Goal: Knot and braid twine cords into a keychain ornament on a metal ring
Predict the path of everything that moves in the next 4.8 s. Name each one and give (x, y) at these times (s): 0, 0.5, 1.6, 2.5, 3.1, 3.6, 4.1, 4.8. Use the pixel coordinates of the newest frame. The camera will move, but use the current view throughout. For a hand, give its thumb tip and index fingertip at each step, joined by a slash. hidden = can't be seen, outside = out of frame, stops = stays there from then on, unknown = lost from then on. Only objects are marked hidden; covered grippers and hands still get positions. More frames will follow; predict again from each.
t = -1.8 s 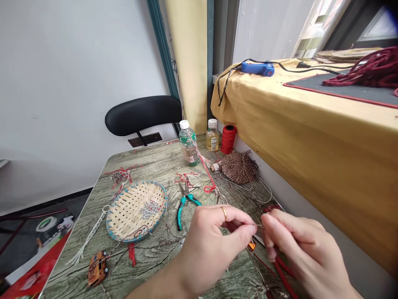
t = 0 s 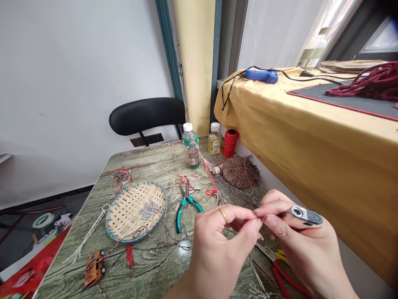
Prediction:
orange lighter with metal top: (303, 218) (299, 216) (291, 212) (267, 214) (292, 225) (330, 242) (322, 242) (335, 233)
braided beige twine cords: (252, 262) (251, 261) (246, 249) (243, 242) (252, 231) (260, 220) (253, 218) (257, 219)
left hand: (256, 221)/(262, 224) (249, 217)/(256, 218) (244, 209)/(250, 211) (244, 203)/(248, 202) unknown
right hand: (262, 216)/(258, 218) (260, 206)/(262, 220) (308, 191)/(279, 224) (265, 193)/(268, 233) unknown

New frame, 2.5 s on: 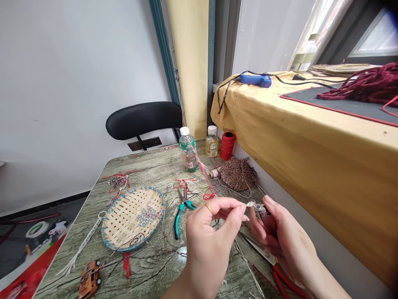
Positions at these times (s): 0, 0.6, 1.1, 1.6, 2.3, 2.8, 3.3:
orange lighter with metal top: (263, 218) (287, 229) (322, 247) (315, 247) (328, 238) (302, 213) (270, 225)
braided beige twine cords: (239, 248) (248, 236) (255, 226) (248, 223) (252, 224) (250, 218) (248, 209)

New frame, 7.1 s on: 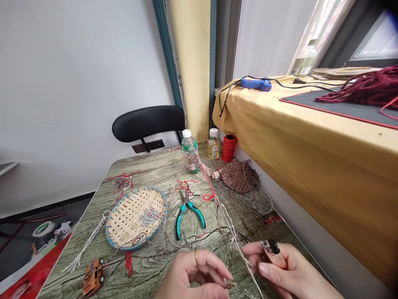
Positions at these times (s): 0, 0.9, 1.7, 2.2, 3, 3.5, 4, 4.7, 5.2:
orange lighter with metal top: (274, 255) (377, 239) (310, 230) (348, 273) (312, 257) (312, 262) (315, 231) (313, 231) (302, 221)
braided beige twine cords: (239, 252) (248, 245) (259, 246) (258, 242) (262, 242) (253, 240) (262, 230) (260, 225) (260, 218)
left hand: (232, 295)/(231, 283) (234, 235)/(239, 239) (272, 268)/(261, 236) (263, 240)/(261, 245) (262, 245)/(262, 248) (258, 237)/(257, 241) (256, 230)/(259, 236) (253, 224)/(259, 234) (251, 219)/(257, 227)
right hand: (256, 265)/(245, 254) (347, 240)/(338, 242) (274, 245)/(273, 244) (285, 255)/(278, 235) (264, 232)/(273, 263) (263, 241)/(255, 238) (274, 219)/(265, 231) (270, 221)/(280, 252) (271, 215)/(260, 203)

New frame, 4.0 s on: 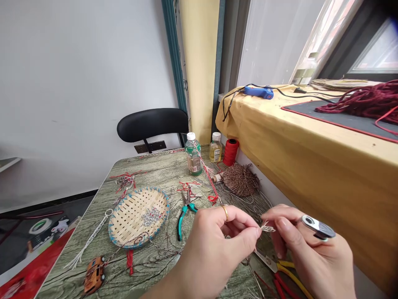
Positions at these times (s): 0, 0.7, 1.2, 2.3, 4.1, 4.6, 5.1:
orange lighter with metal top: (314, 231) (312, 232) (302, 223) (286, 223) hidden (356, 216) (343, 241)
braided beige twine cords: (265, 229) (263, 225) (263, 219) (250, 244) (276, 214) (275, 216) (274, 220)
left hand: (259, 229)/(261, 236) (256, 224)/(262, 233) (254, 219)/(260, 227) (250, 207)/(254, 210) (278, 211)/(269, 218) (274, 213)/(270, 223) (272, 214)/(272, 226)
right hand: (276, 220)/(268, 231) (273, 221)/(282, 251) (273, 216)/(263, 205) (284, 211)/(277, 227) unknown

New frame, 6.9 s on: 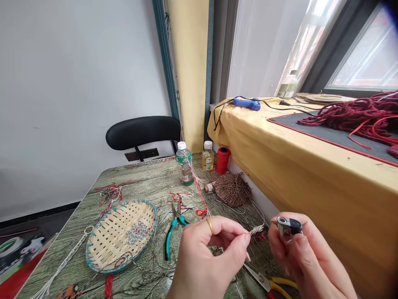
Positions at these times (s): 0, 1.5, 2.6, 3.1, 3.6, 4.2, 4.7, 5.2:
orange lighter with metal top: (288, 232) (308, 238) (274, 235) (309, 240) (320, 248) (328, 245) (293, 237) hidden
braided beige twine cords: (255, 231) (255, 228) (250, 220) (254, 226) (255, 231) (260, 235) (226, 243) (232, 250)
left hand: (243, 236)/(250, 242) (252, 232)/(255, 239) (253, 221)/(255, 232) (259, 224)/(260, 238) (259, 226)/(258, 238) (255, 233)/(257, 247) outside (204, 265)/(212, 269)
right hand: (292, 231)/(275, 226) (295, 231)/(274, 238) (272, 214)/(277, 251) (264, 238)/(262, 209) (271, 236)/(268, 218) (277, 223)/(275, 243) (263, 235)/(265, 238) (243, 268)/(238, 255)

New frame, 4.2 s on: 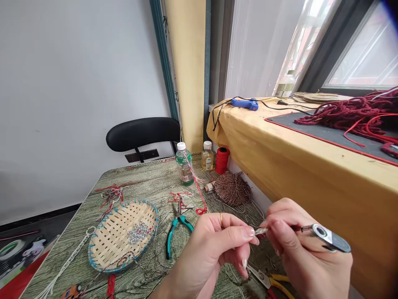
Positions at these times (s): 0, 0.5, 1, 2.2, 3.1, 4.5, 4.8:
orange lighter with metal top: (322, 239) (290, 234) hidden (236, 276) stops
braided beige twine cords: (259, 233) (226, 242) (232, 248) (222, 244) (217, 246) (220, 233) (222, 240)
left hand: (252, 229)/(254, 242) (280, 297)/outside (204, 262)/(212, 266) (215, 238)/(215, 237) (208, 237)/(205, 243) (199, 235)/(202, 236) (189, 237)/(192, 232)
right hand: (273, 219)/(271, 238) (261, 233)/(264, 235) (243, 266)/(238, 253) (214, 255)/(221, 261) (219, 238)/(217, 253) (225, 201)/(219, 203) (236, 234)/(235, 228)

